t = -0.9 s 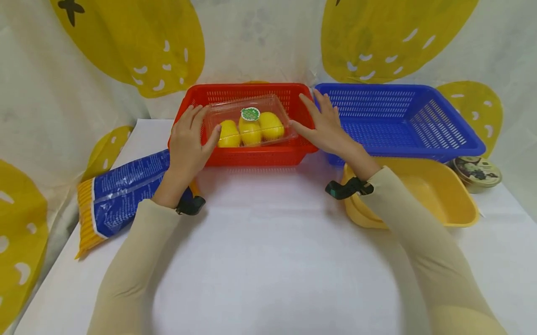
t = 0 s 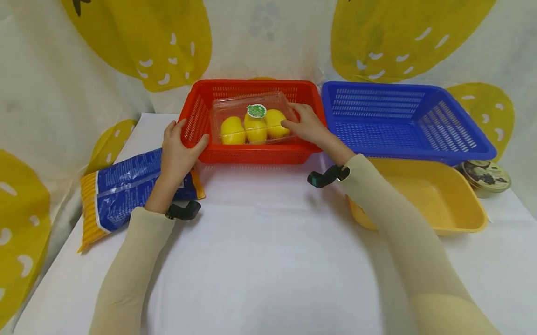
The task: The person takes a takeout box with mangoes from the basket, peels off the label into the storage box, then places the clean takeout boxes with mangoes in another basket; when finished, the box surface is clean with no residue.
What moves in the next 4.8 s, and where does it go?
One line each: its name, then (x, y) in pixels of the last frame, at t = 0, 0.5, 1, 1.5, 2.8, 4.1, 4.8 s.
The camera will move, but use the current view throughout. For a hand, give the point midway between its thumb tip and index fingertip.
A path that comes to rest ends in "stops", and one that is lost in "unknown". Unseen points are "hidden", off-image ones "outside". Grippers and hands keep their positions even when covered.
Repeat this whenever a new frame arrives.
clear plastic takeout box with mangoes: (253, 120) (252, 121) (253, 122) (252, 123) (250, 113) (256, 103) (268, 106)
round green and white sticker label: (257, 111) (257, 110) (256, 113) (255, 115) (255, 103) (263, 88) (276, 91)
right hand: (290, 112) (287, 110) (287, 114) (286, 115) (289, 107) (304, 94) (320, 98)

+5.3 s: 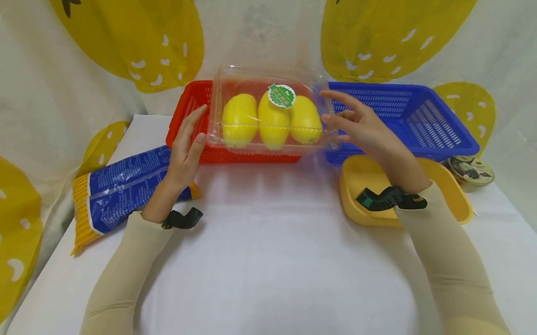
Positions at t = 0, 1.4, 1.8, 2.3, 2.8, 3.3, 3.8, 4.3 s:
clear plastic takeout box with mangoes: (272, 112) (285, 151) (289, 167) (287, 184) (281, 194) (278, 199) stops
round green and white sticker label: (282, 96) (294, 139) (297, 153) (295, 171) (288, 182) (283, 188) stops
left hand: (210, 118) (225, 149) (228, 163) (233, 171) (232, 179) (233, 185) (235, 186) (238, 182)
right hand: (328, 103) (347, 147) (350, 163) (347, 184) (336, 196) (329, 201) stops

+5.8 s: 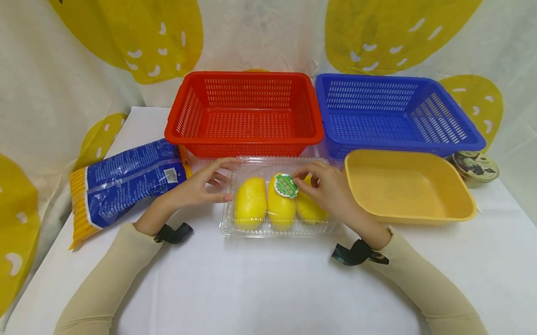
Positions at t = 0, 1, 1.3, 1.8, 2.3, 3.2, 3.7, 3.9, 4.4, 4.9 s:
round green and white sticker label: (286, 186) (289, 186) (293, 184) (319, 175) (352, 167) (392, 177) (396, 188) (397, 191) stops
right hand: (300, 179) (305, 177) (310, 176) (338, 168) (372, 162) (409, 172) (414, 182) (413, 185) (410, 185) (415, 177)

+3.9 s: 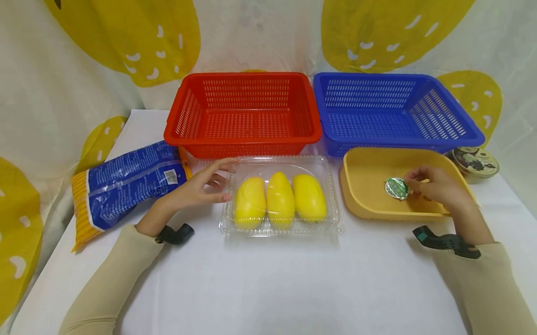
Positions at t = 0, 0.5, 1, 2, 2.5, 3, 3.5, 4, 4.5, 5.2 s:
clear plastic takeout box with mangoes: (281, 195) (281, 195) (280, 195) (280, 195) (280, 195) (281, 195) (280, 197) (287, 195) (299, 192) (318, 175)
left hand: (241, 179) (241, 178) (240, 178) (242, 176) (244, 175) (244, 176) (244, 178) (248, 174) (257, 170) (269, 150)
right hand: (413, 182) (410, 181) (415, 174) (458, 152) (472, 145) unknown

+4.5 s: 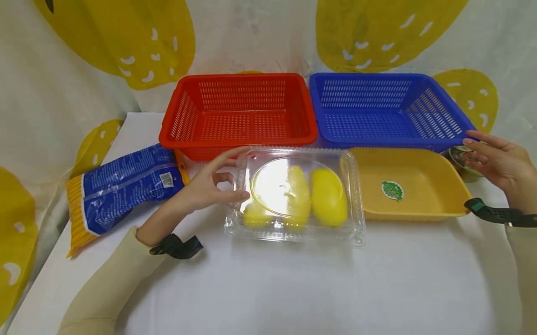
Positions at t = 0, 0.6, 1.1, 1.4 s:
clear plastic takeout box with mangoes: (296, 194) (315, 176) (335, 151) (345, 139)
left hand: (253, 172) (266, 152) (281, 129) (289, 120)

